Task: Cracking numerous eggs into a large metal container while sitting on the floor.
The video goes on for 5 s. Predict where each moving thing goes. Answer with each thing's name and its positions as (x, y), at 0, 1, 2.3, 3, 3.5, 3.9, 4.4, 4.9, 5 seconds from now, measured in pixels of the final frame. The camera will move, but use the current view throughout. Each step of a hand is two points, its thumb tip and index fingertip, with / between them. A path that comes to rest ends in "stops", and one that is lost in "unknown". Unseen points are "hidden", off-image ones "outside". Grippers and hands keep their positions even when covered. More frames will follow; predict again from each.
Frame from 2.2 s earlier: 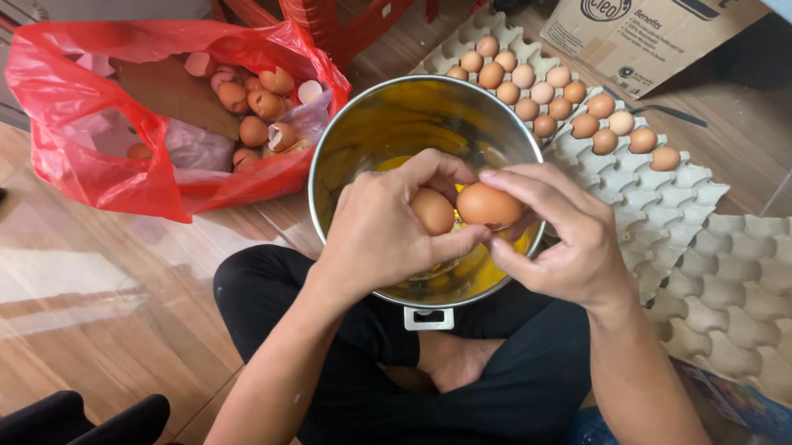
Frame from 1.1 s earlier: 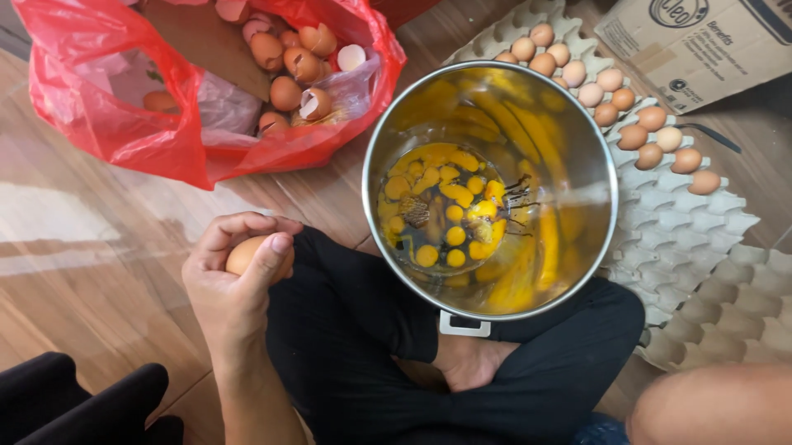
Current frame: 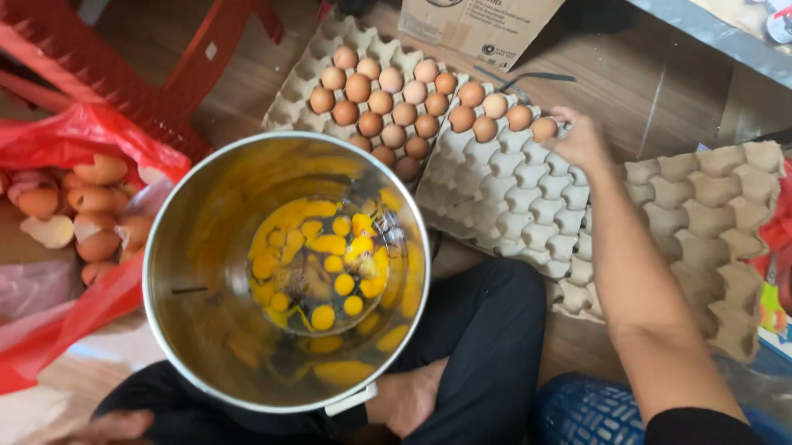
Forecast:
brown egg: hidden (458, 245) (408, 265) (265, 341) (255, 345) (246, 359) (244, 361) (247, 369) (250, 370)
brown egg: (543, 129) (584, 149) (492, 209) (387, 236) (377, 234) (381, 231) (395, 221) (401, 221) (403, 221)
left hand: outside/(144, 417) (394, 205)/(474, 200) (456, 281)/(450, 219) (321, 336)/(291, 295) (303, 335)/(269, 301) (297, 350)/(268, 315) (296, 350)/(266, 315) (297, 355)/(271, 321) (300, 357)/(273, 330)
right hand: (544, 141)/(555, 113) (627, 168)/(594, 133) (536, 230)/(488, 183) (368, 282)/(337, 234) (350, 293)/(322, 236) (354, 307)/(314, 236) (373, 303)/(325, 235) (377, 311)/(331, 247) (379, 314)/(332, 252)

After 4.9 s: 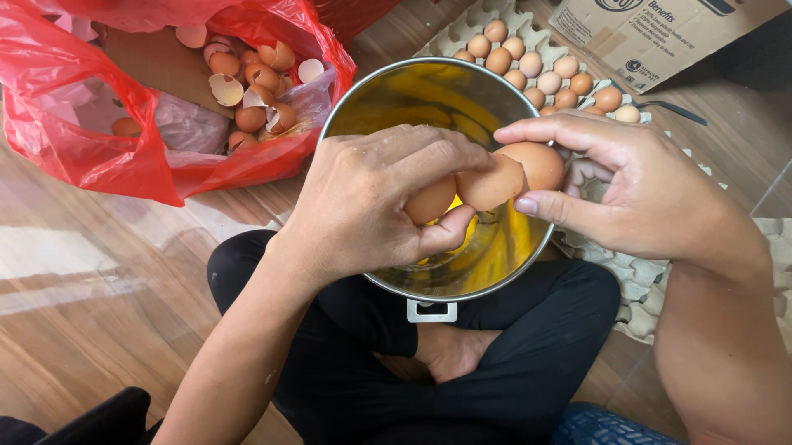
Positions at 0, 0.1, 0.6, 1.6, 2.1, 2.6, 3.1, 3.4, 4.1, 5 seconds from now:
brown egg: (429, 198) (433, 198) (448, 210) (170, 294) (217, 273) (425, 261) (624, 249) (652, 164) (648, 132) (605, 149)
brown egg: (510, 176) (511, 177) (511, 190) (238, 24) stops
reddish-brown egg: (648, 135) (648, 135) (648, 135) (648, 135) (648, 135) (643, 139) (698, 128) outside outside (639, 168)
left hand: (469, 206)/(483, 157) (473, 207)/(483, 164) (486, 223)/(482, 184) (206, 263)/(183, 258) (248, 250)/(231, 248) (433, 375)/(450, 369) (608, 221)/(640, 231) (616, 123)/(668, 130) (608, 85)/(670, 92) (660, 191)/(682, 109)
right hand: (524, 211)/(505, 140) (526, 213)/(505, 145) (515, 233)/(496, 158) (314, 135)/(323, 31) (757, 105)/(780, 82) (626, 155)/(650, 113) (713, 135)/(711, 115) outside/(791, 116) outside (717, 154)/(664, 138)

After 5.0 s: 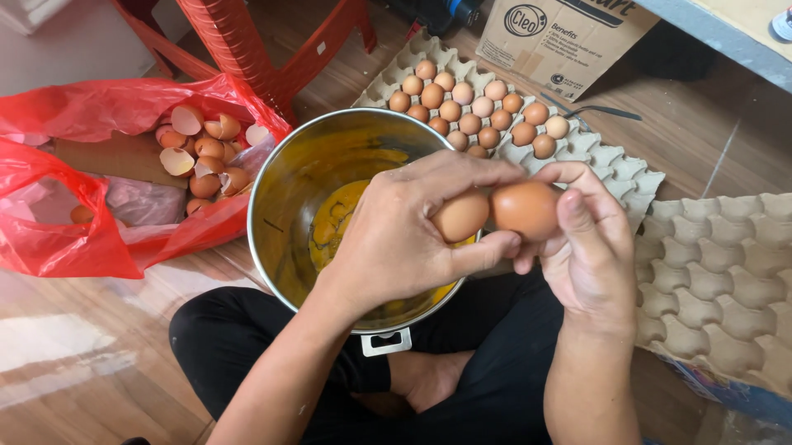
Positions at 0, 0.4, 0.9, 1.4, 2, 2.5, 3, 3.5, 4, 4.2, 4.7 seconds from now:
brown egg: (460, 214) (418, 223) (388, 225) (380, 221) (358, 224) (344, 228) (340, 229) (340, 230) (335, 219) (335, 225) (164, 293)
reddish-brown egg: (526, 210) (483, 210) (452, 212) (440, 209) (430, 209) (422, 210) (421, 208) (421, 209) (410, 213) (404, 220) (476, 214)
left hand: (514, 244)/(513, 172) (465, 237)/(456, 190) (426, 239)/(417, 199) (417, 234)/(407, 195) (392, 229)/(385, 200) (377, 239)/(374, 207) (374, 235)/(370, 207) (375, 237)/(371, 206) (376, 218)/(367, 197) (380, 225)/(364, 201) (219, 275)/(202, 244)
right hand: (579, 193)/(544, 178) (484, 235)/(499, 178) (445, 230)/(456, 182) (435, 226)/(441, 180) (429, 228)/(423, 180) (421, 232)/(408, 181) (419, 230)/(400, 179) (423, 233)/(409, 180) (408, 238)/(412, 191) (416, 237)/(402, 200) (482, 247)/(474, 187)

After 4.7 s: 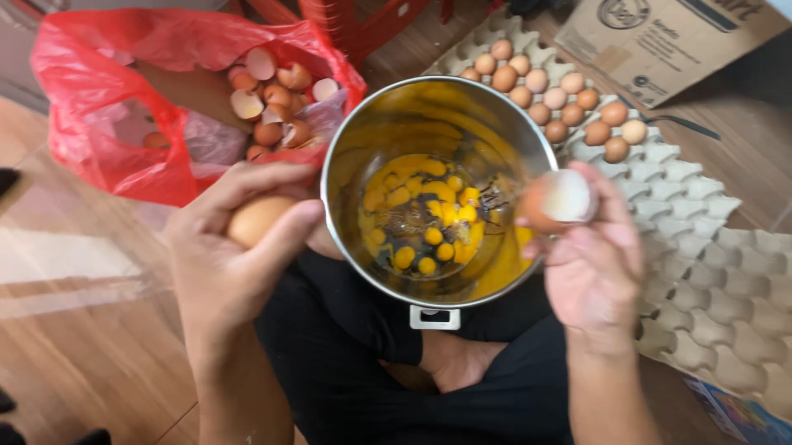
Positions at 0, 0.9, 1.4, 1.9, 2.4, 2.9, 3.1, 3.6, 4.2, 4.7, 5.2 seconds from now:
brown egg: (262, 222) (214, 264) (288, 270) (377, 277) (485, 285) (457, 286) (572, 276) (668, 200) (664, 211) (666, 219) (676, 216)
reddish-brown egg: (558, 201) (331, 112) hidden hidden hidden hidden hidden hidden hidden hidden hidden
pale tan egg: (634, 131) (634, 131) (626, 145) (662, 125) (689, 153) (684, 263) (742, 243) outside outside (756, 208) (712, 226)
left hand: (317, 213)/(302, 180) (206, 241)/(212, 229) unknown
right hand: (579, 233)/(577, 171) (674, 93)/(678, 80) (621, 158)/(639, 119) (663, 134)/(679, 106) (696, 176)/(696, 134) (701, 282)/(698, 241) (767, 264)/(761, 227) outside outside outside/(751, 183) (741, 237)/(715, 206)

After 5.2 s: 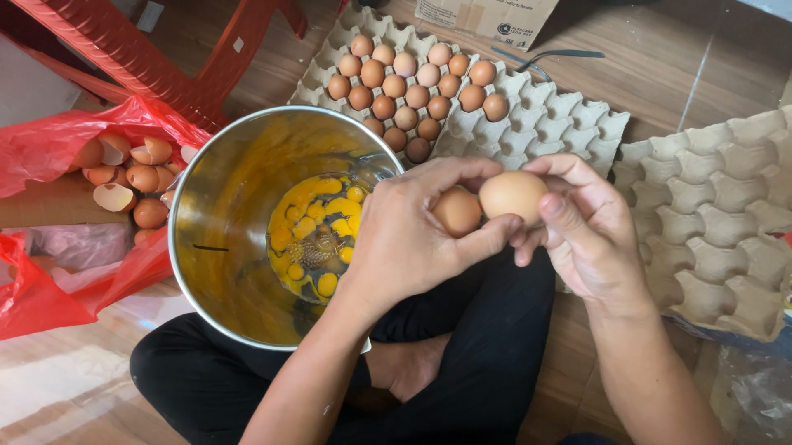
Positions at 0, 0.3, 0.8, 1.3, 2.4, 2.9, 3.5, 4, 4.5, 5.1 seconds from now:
brown egg: (457, 211) (399, 220) (273, 251) (238, 269) (257, 262) (252, 265) (231, 273) (216, 279) stops
pale tan egg: (514, 199) (464, 196) (366, 197) (355, 211) (355, 207) (354, 207) (351, 210) (351, 205) stops
left hand: (513, 226)/(496, 167) (453, 231)/(434, 175) (318, 238)/(288, 200) (280, 261)/(255, 221) (291, 251)/(262, 214) (284, 250)/(256, 216) (264, 262)/(242, 225) (253, 271)/(232, 228) (253, 269)/(234, 224) (261, 272)/(241, 225)
right hand: (547, 199)/(530, 169) (471, 227)/(475, 166) (339, 234)/(331, 178) (319, 253)/(310, 198) (311, 247)/(302, 196) (308, 249)/(295, 197) (312, 252)/(287, 201) (315, 244)/(262, 204) (318, 241)/(262, 203) (321, 243)/(274, 206)

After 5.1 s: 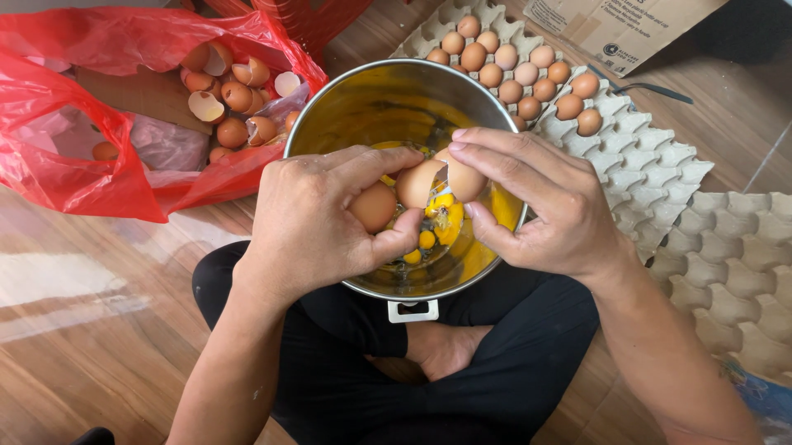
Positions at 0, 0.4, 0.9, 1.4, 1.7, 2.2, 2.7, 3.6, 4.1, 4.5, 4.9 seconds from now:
brown egg: (372, 205) (369, 196) (369, 197) (362, 200) (370, 201) (369, 268) (323, 294) (489, 359) (520, 312) (569, 208) (577, 170)
pale tan egg: (439, 179) (443, 191) (442, 199) (445, 205) (442, 202) (707, 136) (219, 91) stops
brown egg: (589, 121) (589, 121) (589, 121) (589, 121) (589, 121) (589, 121) (589, 121) (589, 118) (636, 116) (653, 131) (738, 157)
left hand: (415, 210)/(412, 156) (424, 205)/(408, 164) (423, 201)/(407, 183) (409, 209)/(402, 191) (426, 211)/(410, 196) (420, 269)/(397, 246) (371, 292)/(359, 272) (510, 362)/(514, 367) (563, 326)/(555, 326) (559, 160)/(589, 176) (524, 107)/(585, 121)
right hand: (470, 199)/(459, 146) (476, 216)/(466, 160) (480, 219)/(464, 171) (487, 218)/(465, 176) (474, 224)/(460, 171) (715, 194)/(663, 147) (360, 146)/(357, 81) (580, 135)/(603, 90) (634, 126)/(646, 98) (693, 140)/(655, 116) (728, 181)/(767, 126)

